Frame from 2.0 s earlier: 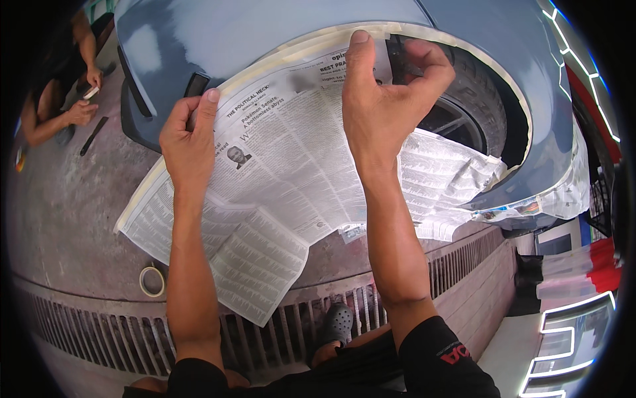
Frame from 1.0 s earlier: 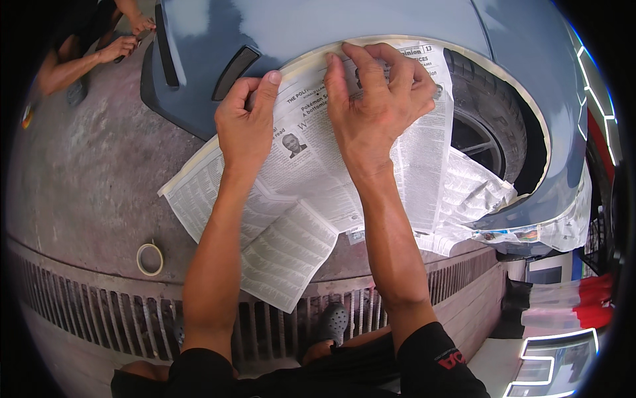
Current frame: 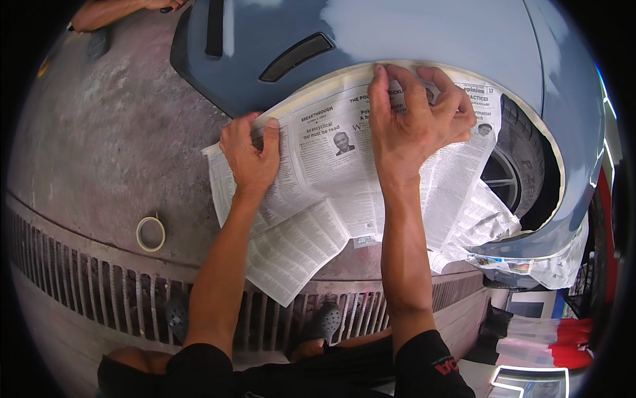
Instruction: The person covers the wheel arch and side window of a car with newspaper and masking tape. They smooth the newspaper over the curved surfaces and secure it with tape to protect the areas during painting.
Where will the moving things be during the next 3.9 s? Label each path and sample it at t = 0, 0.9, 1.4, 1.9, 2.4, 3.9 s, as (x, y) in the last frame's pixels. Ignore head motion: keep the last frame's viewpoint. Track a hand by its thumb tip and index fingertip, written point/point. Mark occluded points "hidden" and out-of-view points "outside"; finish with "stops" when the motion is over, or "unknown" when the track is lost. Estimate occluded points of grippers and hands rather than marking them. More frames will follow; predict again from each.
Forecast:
newspaper sheet with taped edge: (343, 169) (324, 172) (322, 173) (317, 179) (325, 181) (354, 173)
left hand: (275, 122)/(260, 115) (292, 116)/(281, 120) (273, 138)/(262, 131) (266, 142)/(260, 132) (258, 145)/(257, 147) (273, 136)/(268, 143)
right hand: (376, 75)/(385, 71) (324, 106)/(333, 93) (321, 127)/(324, 102) (316, 146)/(311, 114) (315, 141)/(311, 109) (281, 166)/(274, 138)

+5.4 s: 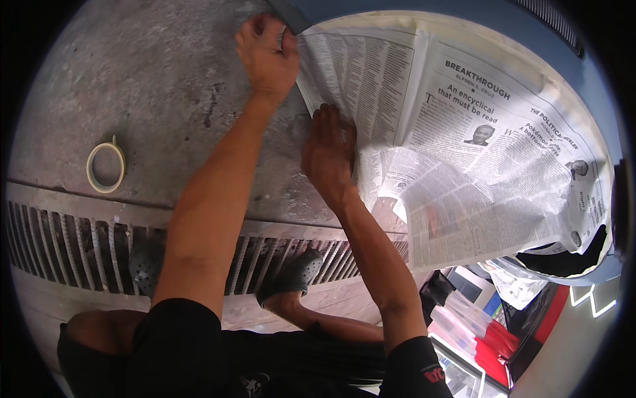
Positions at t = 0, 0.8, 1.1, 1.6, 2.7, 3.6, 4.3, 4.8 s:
newspaper sheet with taped edge: (447, 154) (448, 143) (448, 145) (452, 145) (445, 128) (441, 120) (439, 126) (442, 117)
left hand: (288, 33)/(287, 23) (295, 29)/(297, 26) (290, 20)/(295, 17) (280, 29)/(279, 19) (287, 31)/(263, 14) (353, 163)/(340, 141) (373, 153)/(330, 130) (375, 109)/(322, 76)
right hand: (311, 140)/(319, 113) (312, 109)/(331, 89) (312, 88)/(321, 70) (291, 51)/(294, 25) (298, 68)/(303, 46) (515, 233)/(513, 229) (523, 224)/(524, 223) (523, 218)/(523, 219)

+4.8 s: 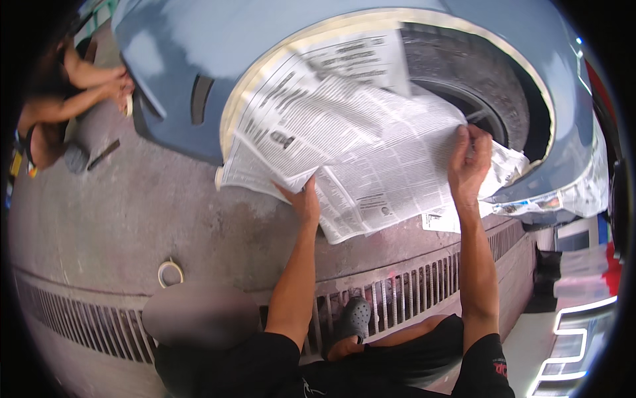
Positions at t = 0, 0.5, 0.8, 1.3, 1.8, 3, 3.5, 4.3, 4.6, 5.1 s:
newspaper sheet with taped edge: (333, 139) (320, 137) (324, 127) (329, 128) (345, 145) (319, 127) (319, 125) (346, 144) (353, 131) (318, 122)
roll of masking tape: (171, 275) (171, 275) (171, 275) (171, 275) (171, 275) (171, 275) (170, 264) (390, 121) (371, 134) (355, 102)
short strip of masking tape: hidden hidden hidden hidden hidden hidden hidden (398, 101) (419, 55) (419, 37)
left hand: (309, 171)/(276, 174) (319, 176)/(267, 183) (310, 172)/(265, 174) (309, 166)/(265, 170) (323, 195)/(292, 191) (216, 251)/(193, 251) (178, 263)/(171, 263) (383, 127)/(372, 105) (399, 144)/(402, 117) (389, 104)/(383, 47)
right hand: (463, 130)/(467, 130) (405, 114)/(439, 88) (401, 64)/(416, 60) (371, 68)/(386, 29) (378, 97)/(388, 56) (395, 84)/(416, 49) (408, 93)/(403, 81) (416, 93)/(413, 82) (425, 53)/(426, 47) (411, 41)/(426, 36)

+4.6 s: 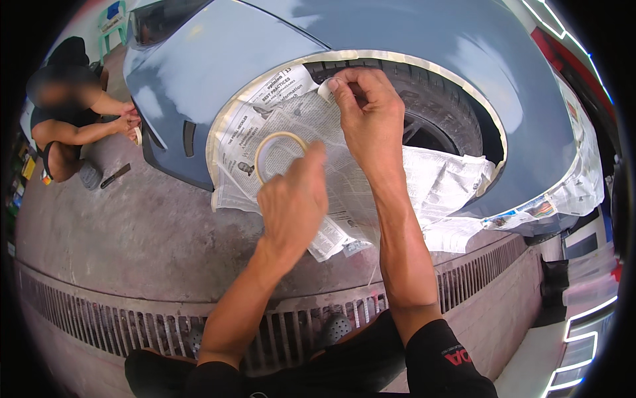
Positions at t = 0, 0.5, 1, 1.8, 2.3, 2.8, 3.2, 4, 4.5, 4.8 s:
newspaper sheet with taped edge: (318, 159) (289, 154) (283, 150) (283, 150) (305, 153) (305, 149) (324, 161) stops
roll of masking tape: (281, 157) (271, 132) (280, 131) (405, 221) (454, 190) (449, 185) (448, 209) hidden hidden hidden
short strip of masking tape: (327, 90) (332, 74) stops
short strip of masking tape: hidden hidden hidden (359, 202) (404, 186) (403, 171) (405, 169) (409, 166) stops
short strip of masking tape: hidden hidden hidden hidden hidden hidden hidden (340, 243) (347, 225) (347, 221)
left hand: (321, 163)/(321, 141) (320, 133)/(310, 88) (322, 146)/(313, 100) (340, 226)/(342, 216) (383, 188)/(410, 172) (382, 184)/(407, 166) (369, 217)/(388, 198) (322, 243)/(325, 225) (327, 235)/(326, 215) (326, 232)/(328, 211)
right hand: (336, 86)/(338, 81) (329, 78)/(343, 70) (351, 68)/(355, 66) (376, 204)/(377, 202) (423, 195)/(428, 191) (417, 180)/(429, 180) (420, 201)/(430, 200) (342, 244)/(340, 245) (344, 224)/(344, 226) (343, 219)/(347, 224)

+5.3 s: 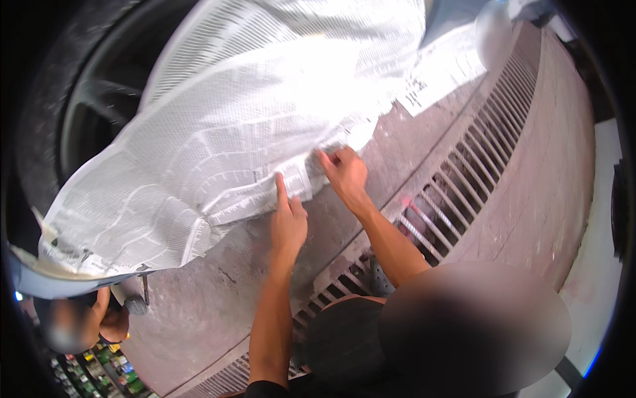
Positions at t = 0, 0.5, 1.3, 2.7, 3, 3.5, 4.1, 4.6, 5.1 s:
roll of masking tape: hidden hidden (233, 261) (188, 271) (172, 275) (175, 284) (262, 331) outside hidden
left hand: (294, 199)/(275, 177) (279, 232)/(266, 218) (220, 257)/(217, 251) (164, 244)/(172, 249) (147, 247)/(156, 252) (153, 256)/(160, 260) (244, 318)/(247, 313) outside unknown
right hand: (317, 157)/(331, 165) (424, 372)/(347, 255) unknown

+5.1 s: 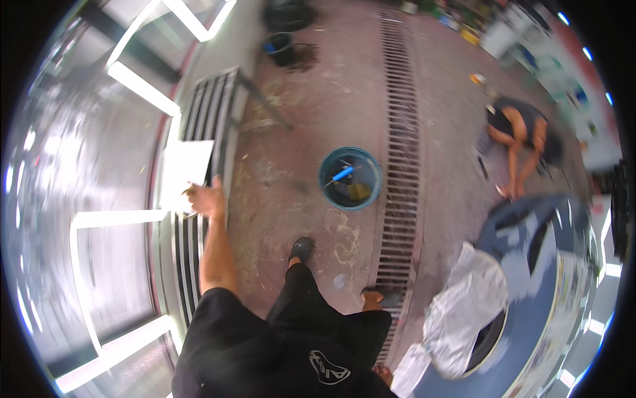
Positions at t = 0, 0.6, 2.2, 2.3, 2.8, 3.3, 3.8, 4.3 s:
folded newspaper sheet: (188, 171) (219, 168) outside outside (296, 372) (223, 219) (174, 215) (161, 266)
left hand: (225, 182)/(195, 186) (225, 204)/(228, 191) outside outside (224, 308)/(240, 289) (134, 170)/(158, 166) (80, 236)/(98, 233) (114, 363)/(128, 359)
right hand: (376, 371)/(380, 366) (330, 335)/(337, 329) outside outside outside (319, 260)/(355, 249) (348, 171)/(347, 168) (309, 115)/(307, 123)

